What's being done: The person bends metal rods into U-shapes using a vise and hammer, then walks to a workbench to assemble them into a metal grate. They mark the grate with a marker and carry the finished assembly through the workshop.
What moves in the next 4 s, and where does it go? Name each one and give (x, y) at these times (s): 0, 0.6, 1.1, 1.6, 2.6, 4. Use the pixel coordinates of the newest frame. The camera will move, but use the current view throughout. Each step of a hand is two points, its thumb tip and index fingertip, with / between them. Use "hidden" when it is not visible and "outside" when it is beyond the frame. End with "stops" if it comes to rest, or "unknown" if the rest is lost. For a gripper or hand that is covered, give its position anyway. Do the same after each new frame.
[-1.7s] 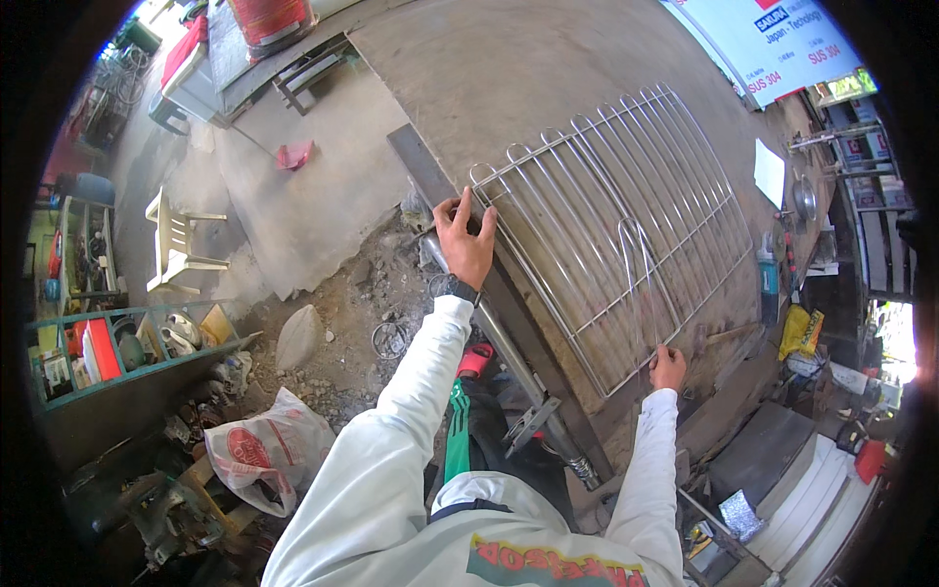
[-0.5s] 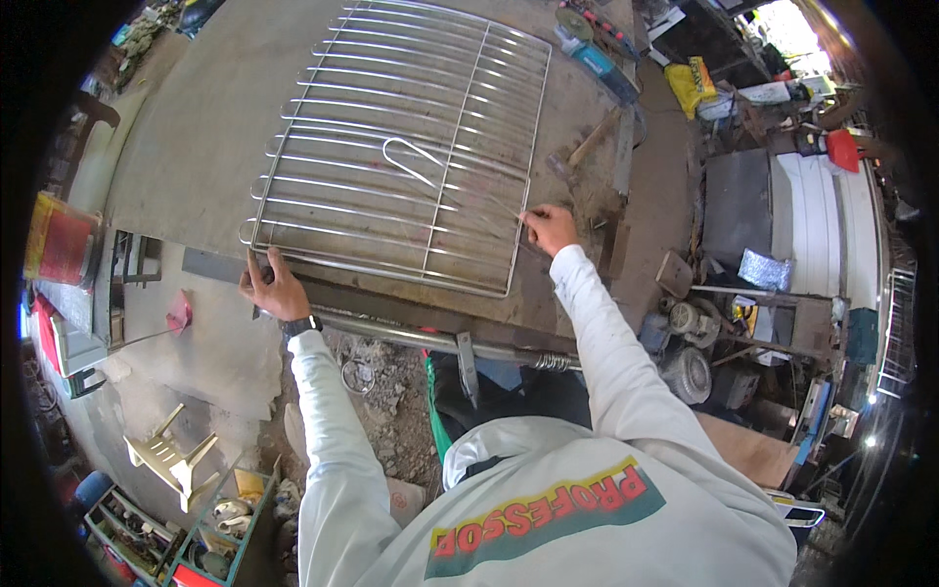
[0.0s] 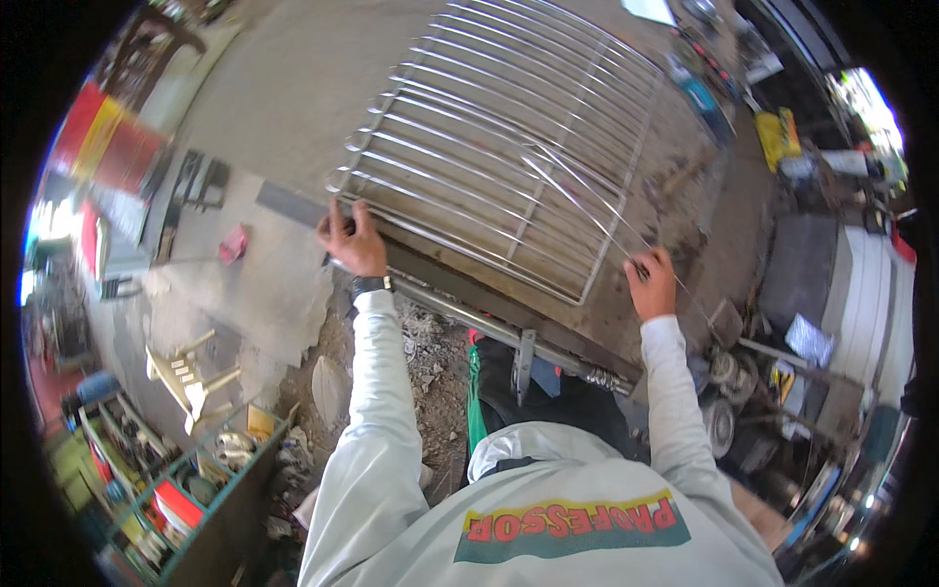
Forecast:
U-shaped steel rod: (602, 217) (548, 192) (439, 224) (440, 229) (440, 237) (446, 235)
left hand: (360, 203)/(336, 198) (363, 204)/(339, 202) (326, 178)/(324, 174) (335, 175)/(330, 175) (316, 175)/(306, 178) (323, 179)/(318, 181)
right hand: (626, 264)/(633, 259) (586, 272)/(592, 248) (487, 249)/(482, 210) (478, 249)/(477, 210) (506, 274)/(512, 251) (501, 274)/(505, 266)

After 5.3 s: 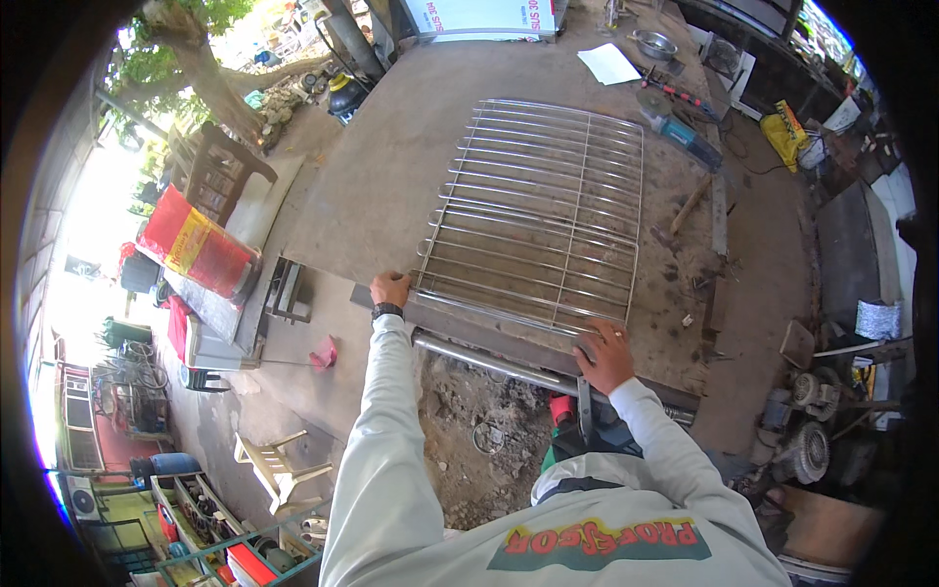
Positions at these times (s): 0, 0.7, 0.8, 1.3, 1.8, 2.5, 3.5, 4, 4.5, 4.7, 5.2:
left hand: (408, 277)/(402, 275) (404, 277)/(396, 278) (405, 272)/(397, 274) (406, 278)/(395, 279) (427, 294)/(406, 293) (454, 295)/(424, 287) (439, 297)/(417, 295) (432, 294)/(419, 292) stops
right hand: (578, 350)/(582, 339) (661, 454)/(666, 450) (675, 446)/(679, 443) (680, 453)/(685, 451) (685, 448)/(690, 445) (554, 328)/(550, 302) unknown

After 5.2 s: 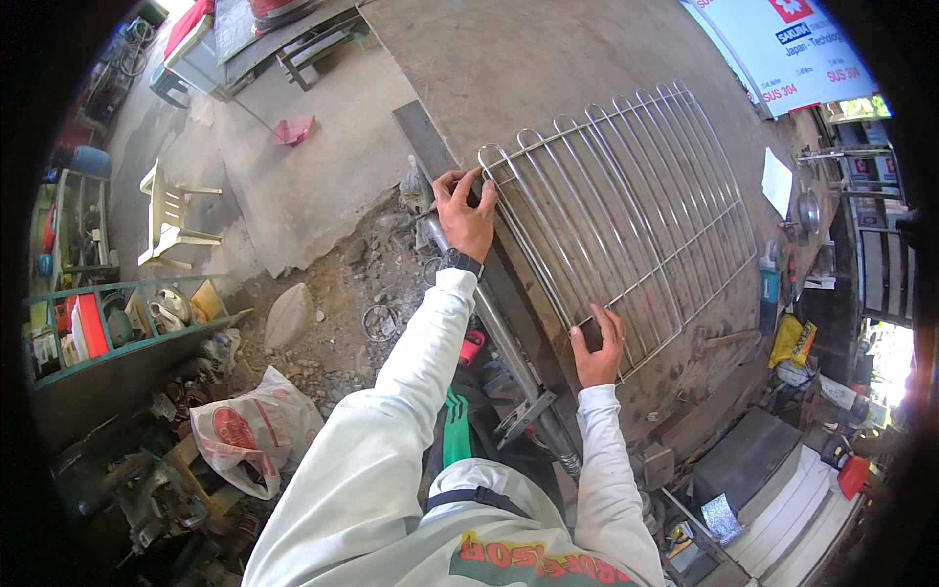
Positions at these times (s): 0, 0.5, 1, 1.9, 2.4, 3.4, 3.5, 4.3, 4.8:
U-shaped steel rod: (547, 269) (533, 271) (516, 263) (517, 253) (521, 258) (508, 263) (504, 262) (554, 284) (512, 268)
white marker pen: hidden hidden hidden hidden hidden (592, 467) (596, 453) (637, 407) (643, 407)
left hand: (491, 185)/(476, 171) (464, 175)/(455, 163) (461, 162)/(449, 151) (472, 164)/(453, 149) (475, 165)/(457, 152) (466, 172)/(446, 147) (459, 167)/(441, 142) (477, 142)/(470, 135) (470, 134)/(462, 125)
right hand: (577, 330)/(596, 306) (639, 435)/(651, 427) (525, 524)/(523, 519) (517, 534)/(518, 535) (507, 541)/(507, 537) (585, 467)/(592, 460) (588, 453)/(598, 444) (600, 390)/(620, 371) (628, 391)/(633, 384)

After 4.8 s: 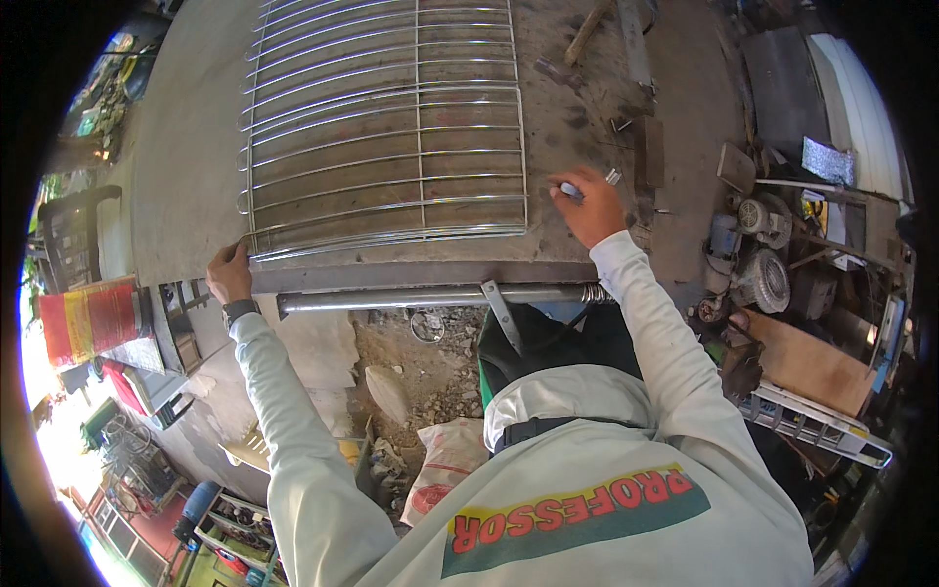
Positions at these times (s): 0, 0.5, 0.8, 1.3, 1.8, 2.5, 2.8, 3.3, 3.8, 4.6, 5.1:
U-shaped steel rod: (384, 230) (380, 234) (385, 238) (381, 235) (372, 234) (337, 239) (334, 238) (328, 234) (328, 234) (334, 242) (334, 242)
white marker pen: (587, 185) (558, 195) (537, 199) (607, 183) (648, 103) (390, 61) (247, 183) (251, 191) (250, 193) (252, 217) (252, 216)
right hand: (555, 192)/(552, 180) (537, 200)/(543, 182) (523, 203)/(525, 189) (596, 187)/(595, 184) (641, 108)/(635, 112) (380, 75)/(368, 73) (246, 206)/(247, 204) (251, 221)/(254, 219) (249, 222)/(253, 218) (253, 249)/(255, 244) (253, 245)/(254, 241)

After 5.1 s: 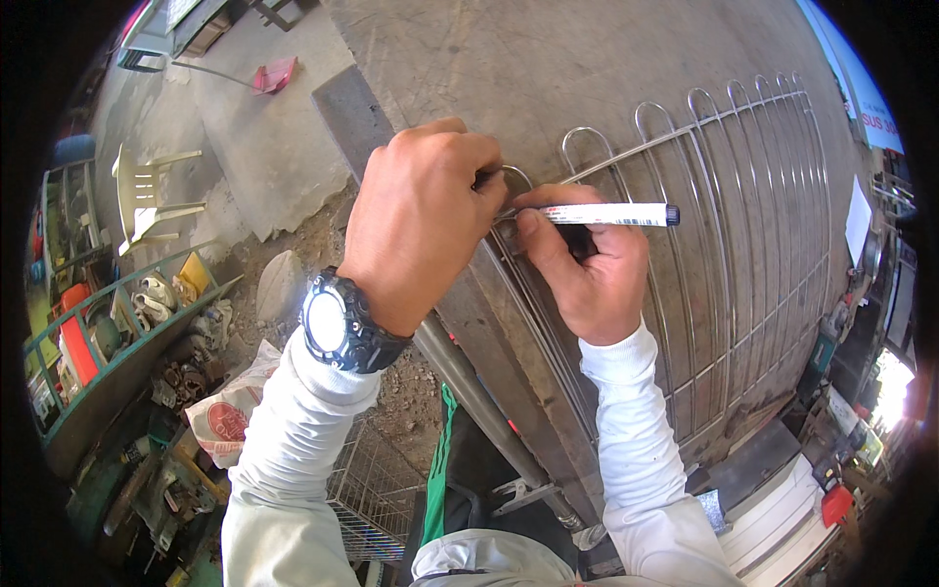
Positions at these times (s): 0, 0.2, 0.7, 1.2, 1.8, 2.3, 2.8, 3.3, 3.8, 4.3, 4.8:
U-shaped steel rod: (569, 364) (573, 348) (567, 345) (591, 376) (547, 456) (516, 437) (509, 436) (505, 438) (524, 432) (514, 419) (506, 407)
rectangular steel wire frame: (638, 323) (638, 323) (638, 323) (644, 312) (588, 381) (569, 367) (566, 368) (561, 367) (573, 365) (565, 358) (571, 355)
white marker pen: (599, 214) (692, 271) (626, 418) (637, 423) (614, 491) (591, 455) (563, 459) (555, 458) (545, 443) (534, 441) (532, 449)
left hand: (488, 179)/(486, 168) (493, 178)/(488, 165) (456, 221)/(433, 205) (523, 271)/(492, 258) (379, 371)/(441, 334) (437, 372)/(446, 349) (422, 369)/(442, 348) (403, 384)/(436, 340) (409, 354)/(426, 341) (394, 330)/(408, 314) (388, 321)/(394, 306)
right hand: (531, 224)/(528, 210) (646, 252)/(642, 225) (587, 407)/(640, 375) (646, 393)/(655, 384) (588, 479)/(595, 470) (569, 438)/(568, 429) (562, 441)/(561, 432) (565, 441)/(558, 432) (547, 442)/(545, 430) (533, 433)/(537, 428) (533, 443)/(541, 437)

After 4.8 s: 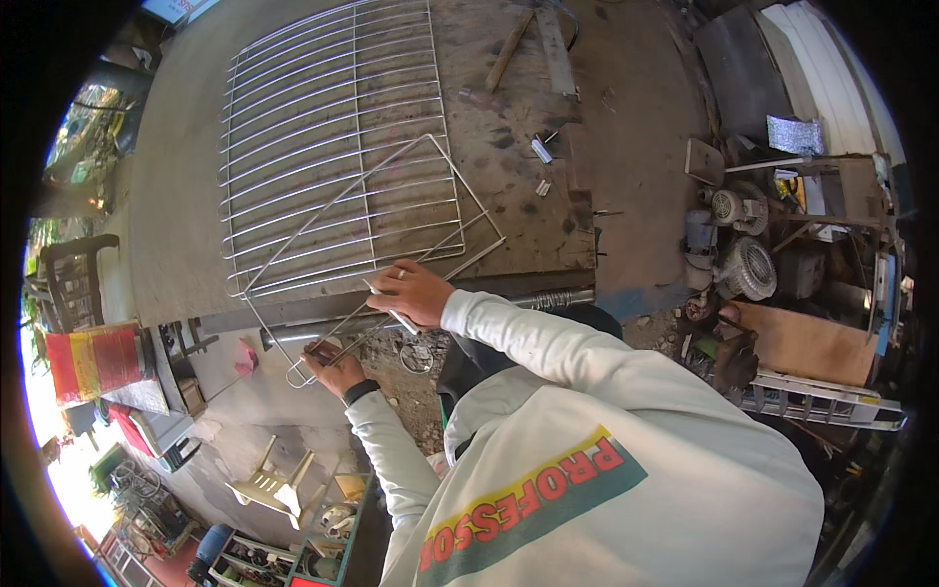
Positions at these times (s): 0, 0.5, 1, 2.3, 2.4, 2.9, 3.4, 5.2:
U-shaped steel rod: (381, 311) (387, 307) (400, 301) (395, 296) (395, 298) (401, 301) (400, 308) hidden
white marker pen: (393, 310) (417, 303) (602, 188) (535, 104) (535, 99) (546, 107) (556, 113) (656, 456)
marker cap: (541, 150) (541, 150) (541, 150) (541, 150) (541, 150) (524, 128) (526, 129) (659, 445)
right hand: (392, 307)/(376, 301) (410, 304)/(394, 297) (576, 175)/(575, 173) (525, 96)/(531, 100) (521, 92)/(530, 95) (528, 93)/(542, 100) (547, 95)/(552, 111) (662, 457)/(653, 448)

